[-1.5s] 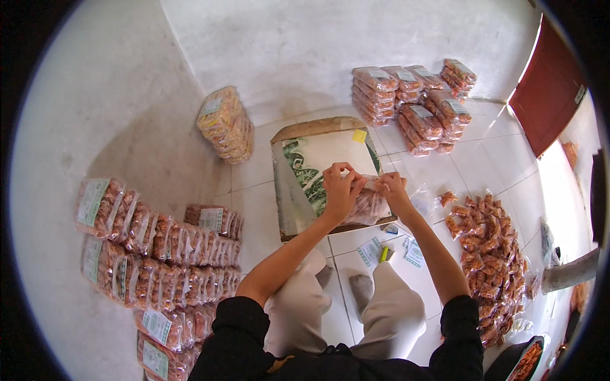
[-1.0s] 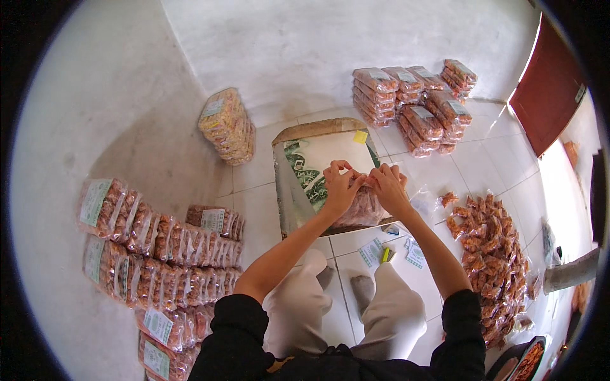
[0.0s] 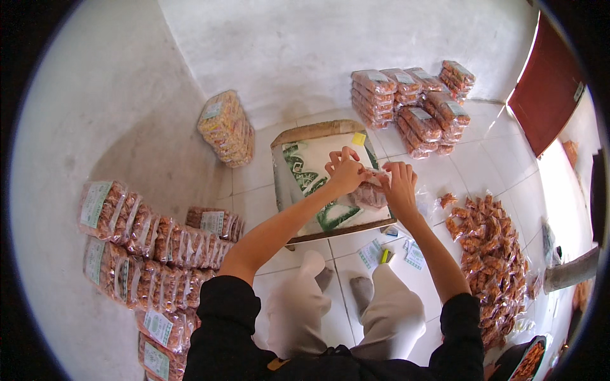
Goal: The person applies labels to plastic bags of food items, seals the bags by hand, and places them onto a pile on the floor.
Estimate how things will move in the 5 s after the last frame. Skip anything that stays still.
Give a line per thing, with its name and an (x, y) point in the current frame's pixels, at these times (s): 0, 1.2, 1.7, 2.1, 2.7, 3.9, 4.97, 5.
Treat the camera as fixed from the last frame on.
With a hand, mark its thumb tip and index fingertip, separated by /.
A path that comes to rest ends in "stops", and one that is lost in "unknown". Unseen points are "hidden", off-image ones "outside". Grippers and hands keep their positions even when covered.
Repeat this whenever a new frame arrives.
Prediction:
large labeled bag of snack packets: (370, 191) (370, 191) (367, 188) (369, 187) (369, 187) (364, 198) (357, 188) (357, 187)
left hand: (370, 179)/(363, 178) (369, 170)/(367, 161) (365, 178)/(367, 168) (366, 177)/(367, 169) (368, 176)/(365, 168) (357, 227)/(360, 228) (357, 222)/(357, 223) (357, 222)/(357, 223)
right hand: (381, 177)/(385, 168) (381, 181)/(379, 172) (378, 175)/(375, 171) (379, 179)/(378, 172) (380, 174)/(382, 170) (371, 235)/(371, 232) (372, 218)/(370, 220) (372, 219)/(369, 220)

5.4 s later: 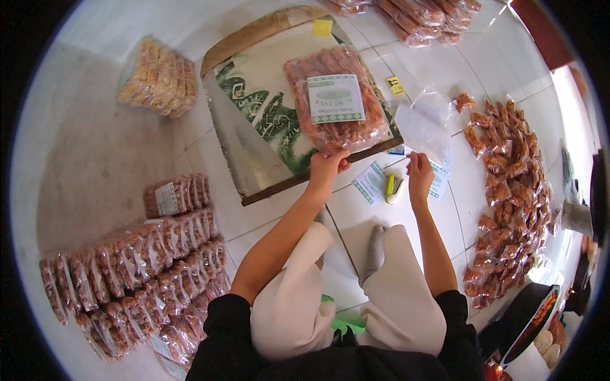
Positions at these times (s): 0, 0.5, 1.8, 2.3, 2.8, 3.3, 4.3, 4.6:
large labeled bag of snack packets: (335, 100) (335, 100) (339, 100) (339, 101) (332, 102) (355, 115) (550, 117) (468, 56)
yellow-green stapler: (392, 188) (391, 182) (361, 170) (418, 176) (405, 193) stops
left hand: (346, 152)/(343, 152) (348, 153)/(344, 152) (351, 154)/(352, 151) (349, 152)/(348, 152) (328, 162)/(321, 156) (336, 119)/(334, 121) (523, 105)/(474, 54) (448, 52)/(439, 51)
right hand: (410, 154)/(407, 159) (385, 183)/(403, 175) (361, 150)/(360, 151) (408, 176)/(419, 178) (405, 157)/(419, 146) (381, 115)/(372, 120) (574, 154)/(540, 118) (491, 70)/(478, 70)

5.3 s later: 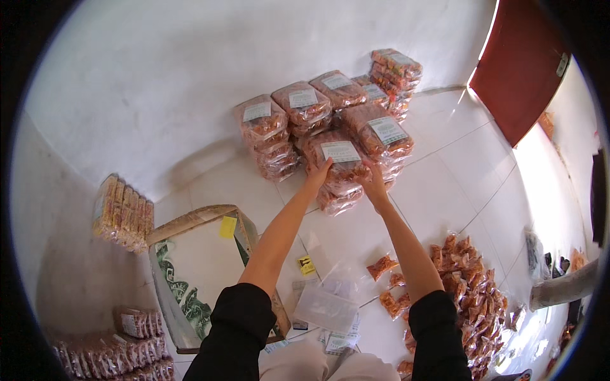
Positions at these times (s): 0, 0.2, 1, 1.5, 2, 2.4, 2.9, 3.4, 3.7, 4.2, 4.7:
clear plastic bag: (327, 305) (327, 305) (327, 305) (340, 309) (363, 327) (346, 373) outside outside outside outside outside
left hand: (327, 157)/(319, 153) (316, 158)/(301, 155) (328, 320)/(326, 301) (344, 319)/(341, 317) (323, 322)/(328, 321) (296, 349)/(312, 353) outside outside outside outside outside
right hand: (355, 179)/(362, 162) (347, 188)/(349, 167) (331, 323)/(341, 307) (352, 320)/(354, 317) (407, 336)/(418, 321) outside outside outside outside outside outside

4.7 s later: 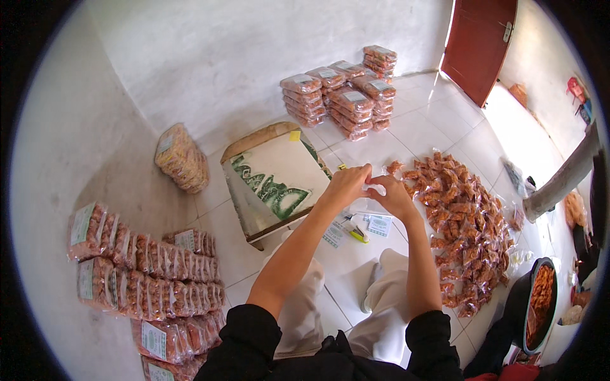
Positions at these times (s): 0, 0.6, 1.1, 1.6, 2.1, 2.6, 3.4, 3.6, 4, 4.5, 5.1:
clear plastic bag: (368, 197) (375, 196) (348, 191) (291, 130) (286, 180) (292, 174) (285, 180) stops
bunch of small orange snack packets: hidden hidden hidden hidden hidden hidden (443, 267) (443, 267) (446, 269) (444, 263) (450, 225)
left hand: (371, 193)/(364, 179) (374, 178)/(374, 176) (324, 174)/(318, 168) (253, 153)/(265, 138) (270, 213)/(280, 202) (304, 211)/(306, 194) (428, 267)/(427, 259) (426, 275)/(435, 268) (435, 271)/(442, 258) (440, 261)/(441, 257) (436, 240)/(443, 211)
right hand: (372, 189)/(369, 183) (388, 179)/(390, 172) (378, 166)/(372, 163) (347, 145)/(333, 130) (319, 207)/(311, 202) (343, 214)/(344, 200) (450, 279)/(450, 276) (448, 287)/(446, 286) (445, 274)/(458, 275) (448, 267)/(454, 268) (460, 236)/(467, 206)

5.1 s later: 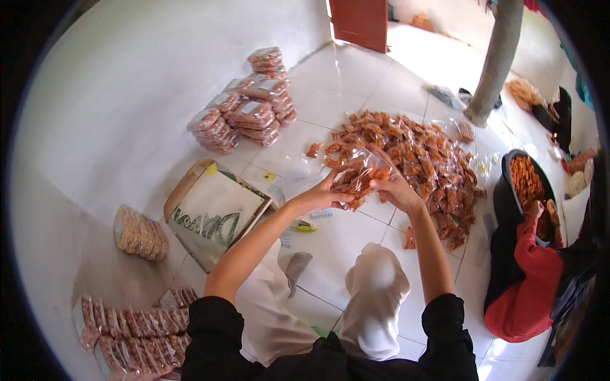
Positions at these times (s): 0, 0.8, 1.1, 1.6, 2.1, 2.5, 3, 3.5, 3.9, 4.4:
clear plastic bag: (221, 214) (221, 214) (221, 214) (221, 214) (227, 219) (219, 219) (224, 227) (222, 233) (224, 232) (233, 231)
bunch of small orange snack packets: (357, 178) (224, 214) (213, 227) (234, 209) (249, 222) (244, 229) (236, 227) (223, 217) (220, 209) (220, 211)
left hand: (352, 199)/(351, 168) (211, 196)/(214, 195) (198, 206)/(197, 207) (205, 215)/(202, 214) (236, 235)/(234, 238) (229, 228)/(227, 230) (230, 237)/(226, 237) (243, 252)/(230, 241) (254, 266)/(242, 251) (222, 241)/(211, 236)
right hand: (370, 184)/(371, 150) (229, 233)/(221, 196) (219, 241)/(208, 212) (236, 220)/(240, 201) (254, 225)/(260, 215) (248, 229)/(254, 224) (243, 220)/(240, 220) (223, 222)/(225, 209) (222, 215)/(224, 200) (224, 219)/(224, 203)

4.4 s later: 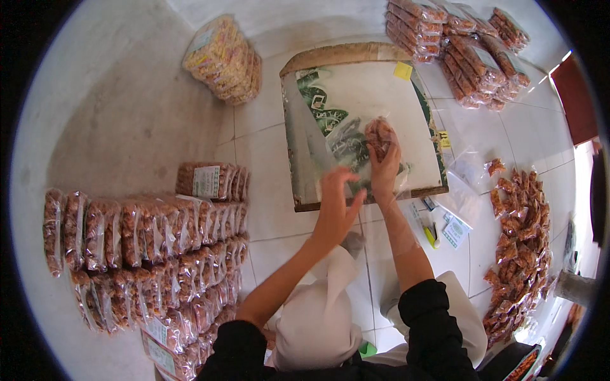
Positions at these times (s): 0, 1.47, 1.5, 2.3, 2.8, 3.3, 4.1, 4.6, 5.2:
clear plastic bag: (370, 171) (374, 160) (376, 160) (382, 158) stops
bunch of small orange snack packets: (379, 137) (386, 138) (387, 136) (393, 143) stops
bunch of small orange snack packets: hidden hidden hidden (467, 331) (467, 331) (471, 325) (528, 340) (488, 332) (486, 283)
left hand: (361, 192)/(351, 172) (367, 163)/(375, 146) (368, 163)/(376, 147) (489, 237)/(502, 219) (460, 312)/(469, 303) (463, 317)/(469, 304) (521, 324)/(530, 295) (473, 313)/(512, 241) (498, 204)/(490, 195)
right hand: (372, 146)/(392, 130) (374, 185)/(389, 160) (375, 183)/(389, 157) (503, 296)/(507, 286) (453, 336)/(457, 333) (460, 323)/(465, 324) (497, 336)/(532, 322) (481, 320)/(502, 283) (452, 259)/(499, 246)

